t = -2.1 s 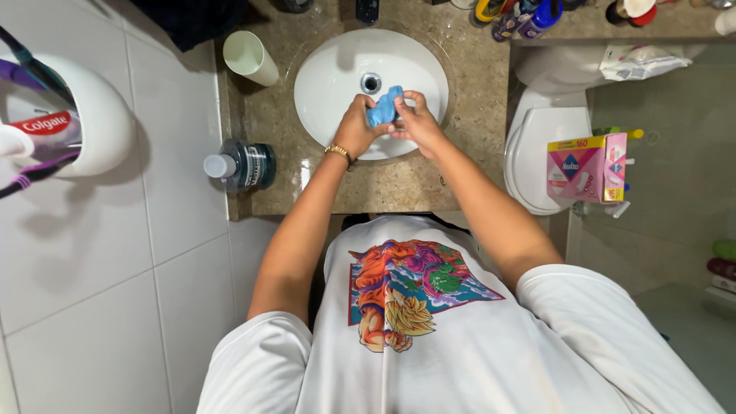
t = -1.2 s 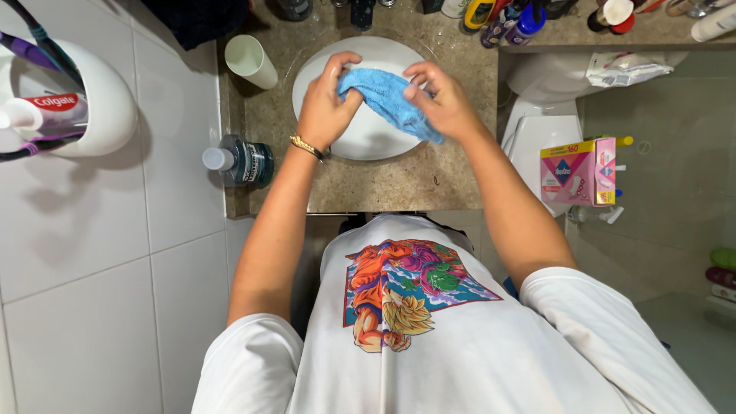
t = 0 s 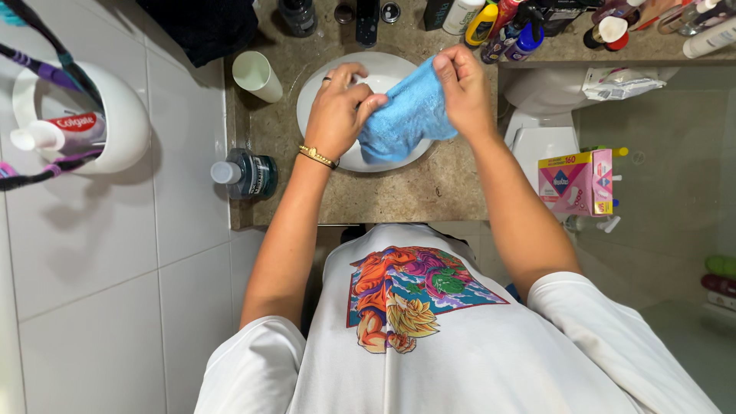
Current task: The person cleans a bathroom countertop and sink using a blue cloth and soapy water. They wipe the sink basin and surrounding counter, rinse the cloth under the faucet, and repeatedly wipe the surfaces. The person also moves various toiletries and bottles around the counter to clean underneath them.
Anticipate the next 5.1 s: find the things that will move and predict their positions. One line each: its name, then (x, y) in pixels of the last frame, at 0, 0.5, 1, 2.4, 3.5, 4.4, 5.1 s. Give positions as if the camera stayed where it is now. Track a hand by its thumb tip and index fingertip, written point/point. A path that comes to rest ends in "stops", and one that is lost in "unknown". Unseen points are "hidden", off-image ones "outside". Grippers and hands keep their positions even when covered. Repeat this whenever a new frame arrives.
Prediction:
blue cloth: (408, 113) (417, 88) (377, 41) (370, 36) (353, 45) (409, 58) (416, 49)
dark soap dispenser: (298, 16) (298, 16) (298, 16) (298, 16) outside (291, 15) (300, 19)
left hand: (383, 100)/(372, 97) (453, 130)/(443, 107) (366, 151)/(372, 152) (329, 81)/(329, 73) (302, 2)/outside (295, 7)/outside (304, 16)/outside
right hand: (439, 57)/(439, 65) (452, 93)/(429, 89) (356, 11)/(358, 7) (371, 85)/(371, 46) (311, 58)/(310, 28) (383, 71)/(390, 42) (394, 73)/(405, 34)

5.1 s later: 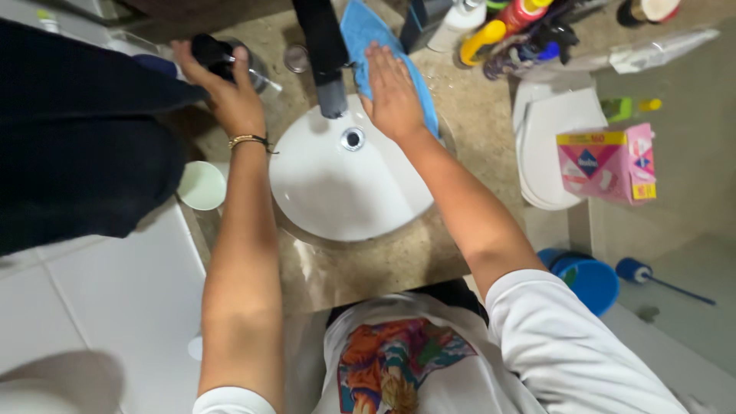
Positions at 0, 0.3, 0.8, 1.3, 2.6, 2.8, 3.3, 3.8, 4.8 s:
blue cloth: (385, 67) (439, 98) (503, 218) (282, 242) (491, 202) (432, 265) (471, 249) (263, 258) (466, 173)
dark soap dispenser: (232, 66) (267, 86) stops
pale green plastic cup: (204, 185) (204, 185) (204, 185) (194, 173) (206, 191) (217, 172) stops
Listerine mouthwash bottle: (224, 308) (224, 308) (224, 308) (224, 308) (224, 308) (224, 308) (217, 270) (198, 302) (241, 301)
left hand: (239, 54)/(183, 44) (291, 89)/(241, 83) (289, 249)/(261, 233) (208, 189)/(210, 187) (214, 221)/(200, 211) (256, 253)/(226, 234) (224, 309)/(168, 315) (177, 327)/(138, 340) (228, 313)/(158, 333)
right hand: (364, 98)/(370, 52) (432, 137)/(438, 91) (483, 241)/(502, 204) (267, 253)/(250, 217) (471, 213)/(487, 179) (412, 293)/(414, 255) (448, 274)/(456, 236) (246, 270)/(236, 240) (464, 145)/(492, 129)

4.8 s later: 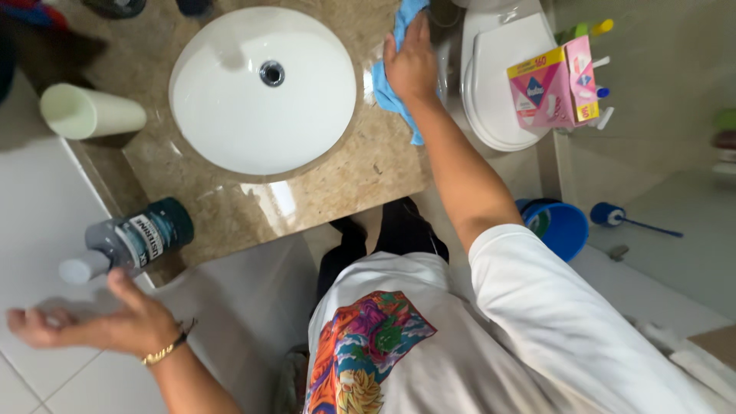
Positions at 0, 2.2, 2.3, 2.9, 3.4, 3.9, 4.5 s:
blue cloth: (399, 75) (448, 153) (448, 155) (425, 180) (437, 175) (470, 145) (406, 171)
blue spray bottle with black trigger: hidden hidden outside (252, 164) (259, 108) (234, 142) (168, 231)
black rectangular bottle with teal lettering: outside outside outside outside outside (200, 86) (138, 213)
right hand: (389, 39)/(418, 11) (418, 143)/(428, 100) (418, 144)/(429, 101) (419, 139)/(430, 97) (425, 142)/(436, 99) (423, 122)/(440, 76) (411, 117)/(424, 65)

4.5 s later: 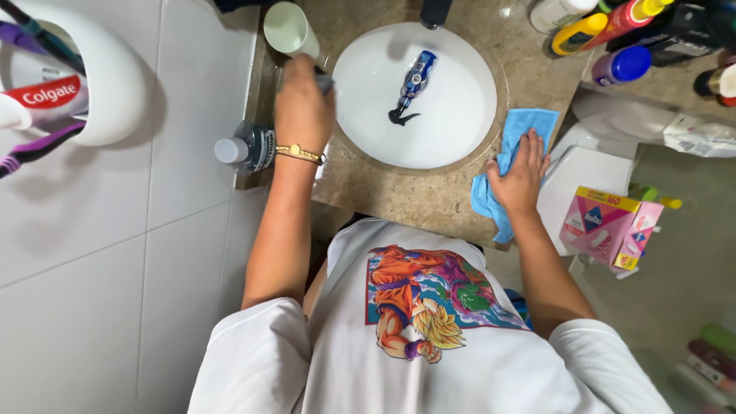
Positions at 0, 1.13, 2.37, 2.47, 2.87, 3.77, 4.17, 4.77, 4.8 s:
blue cloth: (515, 167) (538, 196) stops
black rectangular bottle with teal lettering: (319, 80) (303, 109) stops
white pump bottle: (560, 13) hidden (294, 33) (328, 20) stops
black eGo gel tube: hidden hidden outside outside (470, 56) (346, 177) (304, 192) (314, 188) (315, 187)
yellow bottle: (577, 33) (577, 33) (577, 33) (577, 33) (576, 67) (397, 183) (336, 198) (352, 191) (352, 191)
left hand: (329, 91)/(313, 68) (355, 94)/(317, 49) (348, 80)/(310, 46) (361, 88)/(326, 55) unknown

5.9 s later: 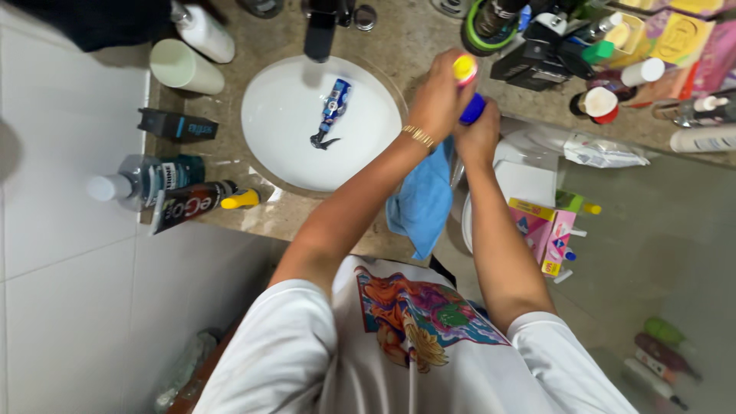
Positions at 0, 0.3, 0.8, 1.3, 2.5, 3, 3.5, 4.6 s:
red spray bottle with yellow cap: (462, 71) (283, 101) (239, 30) (257, 18) hidden (255, 62) stops
bottle with round blue cap: (470, 109) (396, 88) (383, 46) (382, 53) (382, 53) (382, 53) (382, 53) (303, 214)
black aerosol can: (499, 15) (499, 15) (499, 15) outside (230, 189) (228, 211) stops
clear bottle with gray-blue cap: (451, 6) (451, 6) (451, 6) (451, 6) (451, 6) (451, 6) (438, 21) (350, 241)
left hand: (469, 80)/(454, 54) (296, 103)/(270, 81) (257, 32)/(226, 22) (279, 32)/(225, 2) (282, 264)/(255, 247) (327, 227)/(312, 204) (388, 132)/(381, 90) (293, 228)/(291, 208)
right hand: (448, 113)/(478, 100) (385, 99)/(406, 72) (371, 59)/(393, 31) (489, 17)/outside (232, 211)/(209, 181) (392, 81)/(408, 51) (443, 34)/(450, 7) (348, 257)/(349, 232)

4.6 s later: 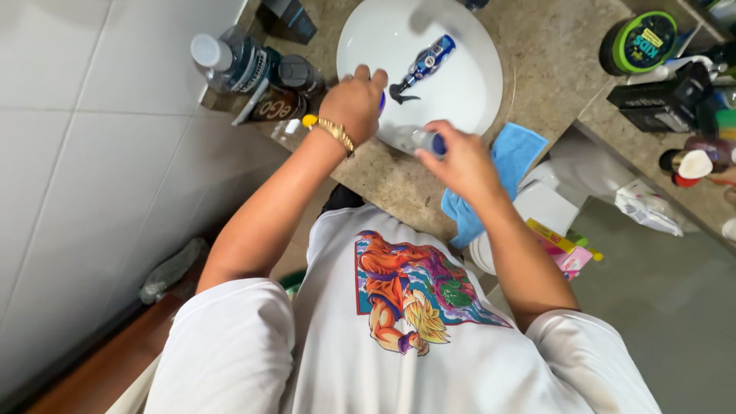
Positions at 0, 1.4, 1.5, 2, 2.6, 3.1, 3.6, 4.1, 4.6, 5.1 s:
bottle with round blue cap: (377, 102) (314, 146) stops
clear bottle with gray-blue cap: (420, 141) (339, 143) stops
green hair gel jar: (639, 44) (639, 44) (557, 22) (514, 23) (303, 46) (294, 39) outside stops
small black trimmer: hidden hidden hidden hidden hidden hidden hidden hidden (649, 46) (418, 150)
left hand: (369, 106)/(377, 84) (360, 155)/(336, 119) (375, 153)/(354, 116) (372, 174)/(351, 140) (331, 185)/(312, 162) (332, 187)/(314, 165) (396, 179)/(388, 155) (620, 92)/(656, 40) (640, 58)/(653, 29) (418, 163)/(414, 139)
right hand: (418, 152)/(429, 128) (511, 49)/(565, 20) (508, 50)/(559, 17) (488, 45)/(522, 18) (303, 80)/(307, 39) (297, 80)/(288, 30) (370, 91)/(389, 55) (614, 124)/(640, 120) (665, 90)/(700, 64) (657, 104)/(658, 86)

